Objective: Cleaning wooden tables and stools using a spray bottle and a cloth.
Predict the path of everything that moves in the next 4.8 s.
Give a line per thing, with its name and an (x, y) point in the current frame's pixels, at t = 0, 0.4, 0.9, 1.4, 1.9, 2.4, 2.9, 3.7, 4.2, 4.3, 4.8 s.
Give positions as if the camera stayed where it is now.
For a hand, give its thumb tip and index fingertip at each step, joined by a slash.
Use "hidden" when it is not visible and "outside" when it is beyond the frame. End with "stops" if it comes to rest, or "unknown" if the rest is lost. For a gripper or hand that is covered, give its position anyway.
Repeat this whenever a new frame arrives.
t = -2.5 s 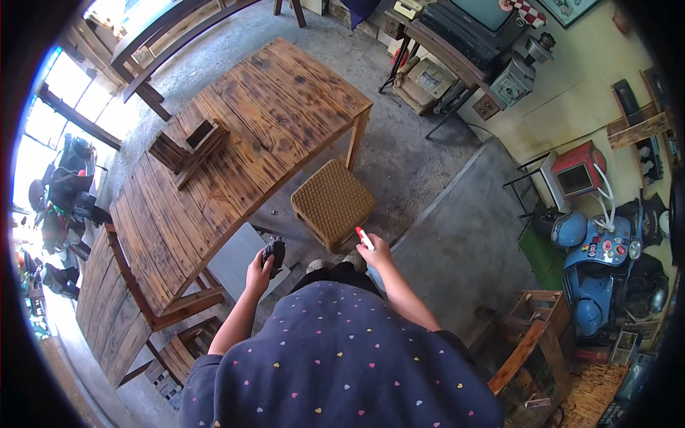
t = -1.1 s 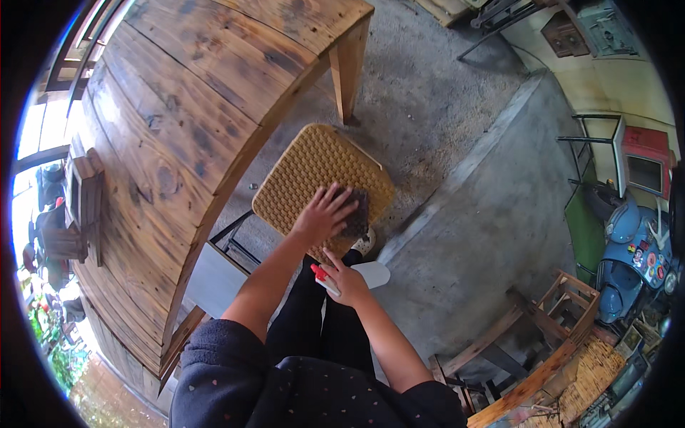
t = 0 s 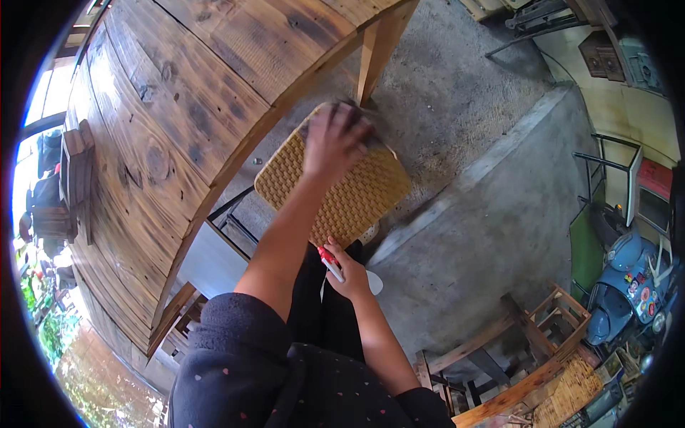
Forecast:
dark knitted cloth: (345, 123) (331, 183) (370, 199) (330, 221) (318, 212) (328, 272) (227, 316) (217, 348) (211, 345) (212, 345) (210, 322)
white spray bottle with red nozzle: (351, 274) (352, 273) (350, 273) (371, 284) (402, 326) (398, 345) (318, 378) (276, 371) (302, 374) (302, 373) (299, 368)
left hand: (368, 157)/(377, 132) (337, 202)/(351, 182) (371, 226)/(389, 213) (341, 246)/(349, 226) (328, 237)/(334, 211) (318, 276)/(332, 265) (225, 322)/(225, 310) (218, 353)/(213, 342) (210, 352)/(205, 341) (211, 352)/(206, 340) (212, 332)/(205, 318)
right hand: (331, 270)/(328, 244) (333, 271)/(331, 245) (329, 271)/(329, 244) (370, 282)/(374, 266) (399, 323)/(406, 307) (392, 343)/(400, 328) (298, 374)/(301, 365) (258, 367)/(262, 363) (285, 371)/(289, 366) (288, 372)/(290, 366) (283, 367)/(284, 357)

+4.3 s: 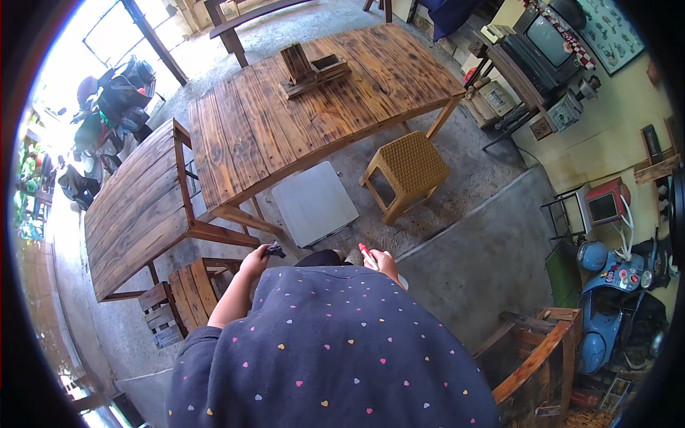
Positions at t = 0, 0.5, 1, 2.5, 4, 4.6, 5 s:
dark knitted cloth: (274, 250) (296, 221) (317, 211) (344, 222) (294, 218) (328, 230) (340, 235)
white spray bottle with red nozzle: (378, 265) (363, 281) (346, 301) (350, 304) (351, 303) (347, 300) (362, 277)
left hand: (268, 257)/(270, 246) (293, 229)/(292, 219) (323, 222)/(322, 203) (346, 236)/(353, 220) (296, 228)/(293, 212) (332, 244)/(342, 230) (337, 240)/(338, 228)
right hand: (365, 263)/(368, 258) (346, 281)/(353, 268) (326, 302)/(332, 296) (327, 307)/(333, 298) (330, 306)/(336, 297) (327, 301)/(335, 291) (349, 274)/(358, 266)

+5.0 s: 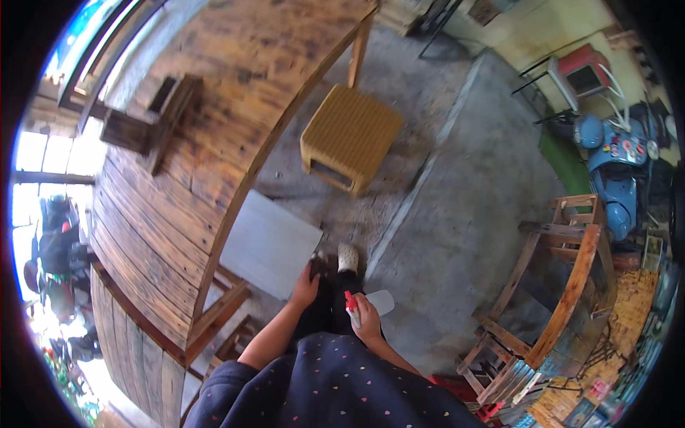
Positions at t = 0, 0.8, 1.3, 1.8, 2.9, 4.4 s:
dark knitted cloth: (318, 266) (351, 158) (395, 82) (390, 9) outside (219, 15)
white spray bottle with red nozzle: (368, 305) (477, 278) (515, 154) (485, 26) outside (191, 34)
left hand: (318, 275)/(311, 259) (353, 148)/(345, 145) (390, 67)/(392, 72) (376, 1)/(384, 5) outside (229, 23)/(217, 26)
right hand: (353, 309)/(356, 297) (470, 282)/(477, 272) (521, 149)/(524, 144) (487, 28)/(484, 19) outside (201, 30)/(201, 39)

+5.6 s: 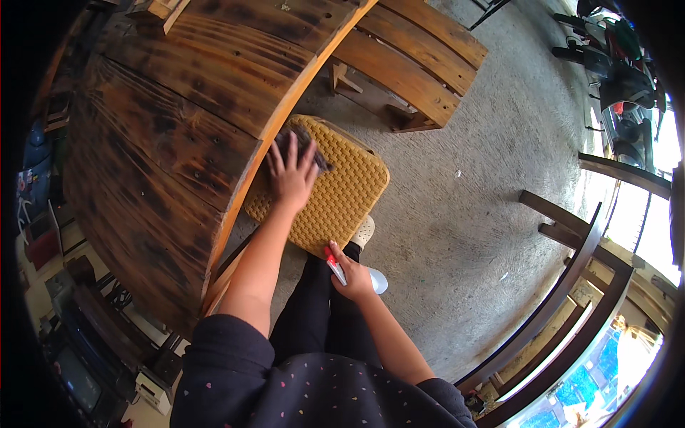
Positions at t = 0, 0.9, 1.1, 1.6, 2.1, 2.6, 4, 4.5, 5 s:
dark knitted cloth: (299, 152) (331, 237) (325, 222) (324, 230) (334, 220) (346, 99) (429, 28) (361, 29) (412, 67)
white spray bottle with red nozzle: (359, 275) (367, 279) (389, 301) (449, 258) (485, 160) (475, 164) (456, 128) (453, 130) (494, 189)
left hand: (321, 169)/(319, 144) (342, 259)/(353, 240) (345, 246)/(344, 214) (339, 248)/(332, 223) (347, 226)/(326, 213) (358, 105)/(348, 102) (440, 44)/(445, 30) (379, 48)/(374, 30) (426, 87)/(422, 70)
right hand: (336, 278)/(334, 242) (361, 281)/(365, 255) (387, 298)/(393, 276) (445, 250)/(456, 234) (472, 152)/(478, 153) (466, 162)/(472, 163) (441, 127)/(443, 108) (438, 125)/(439, 110) (487, 188)/(492, 167)

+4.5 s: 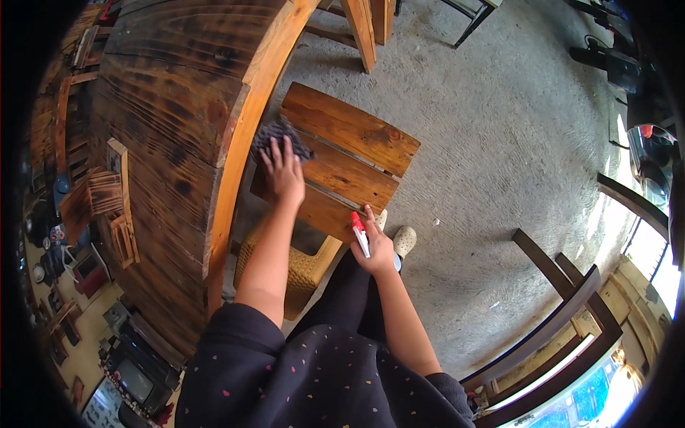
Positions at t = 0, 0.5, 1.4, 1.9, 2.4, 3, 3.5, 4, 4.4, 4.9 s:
dark knitted cloth: (280, 142) (340, 170) (291, 183) (370, 230) (334, 301) (242, 406) (215, 402) (162, 373) (132, 338) (102, 309)
white spray bottle with red nozzle: (371, 245) (415, 293) (425, 320) (429, 319) (449, 343) (275, 385) (225, 373) (200, 367) (233, 381) (170, 356)
left hand: (303, 158)/(295, 138) (355, 191)/(352, 170) (297, 193)/(290, 175) (374, 248)/(379, 231) (303, 302)/(317, 288) (232, 403)/(226, 400) (211, 407)/(202, 398) (155, 375)/(150, 366) (122, 336)/(119, 327) (94, 308)/(91, 301)
right hand: (354, 244)/(360, 224) (407, 292)/(421, 268) (422, 316)/(433, 299) (427, 312)/(432, 300) (443, 339)/(449, 328) (263, 381)/(260, 376) (200, 364)/(205, 359) (181, 357)/(188, 355) (220, 370)/(230, 372) (165, 352)/(170, 353)

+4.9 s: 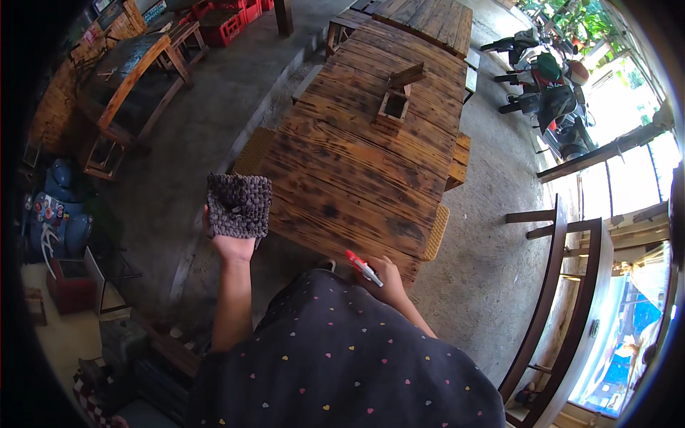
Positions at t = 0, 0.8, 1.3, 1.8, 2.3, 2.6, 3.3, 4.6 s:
dark knitted cloth: (239, 205) (233, 193) (226, 198) (219, 202) (256, 193) (295, 204) (259, 204) (370, 251)
white spray bottle with red nozzle: (368, 274) (412, 312) (342, 242) (400, 275) (421, 310) (436, 317) (445, 308) (457, 315)
left hand: (206, 206)/(225, 183) (205, 190)/(224, 169) unknown
right hand: (357, 273)/(365, 272) (406, 298)/(411, 302) (334, 242)/(342, 244) (405, 249)/(407, 254) (427, 292)/(429, 295) (440, 301)/(443, 302) (457, 295)/(457, 293) (467, 304)/(467, 301)

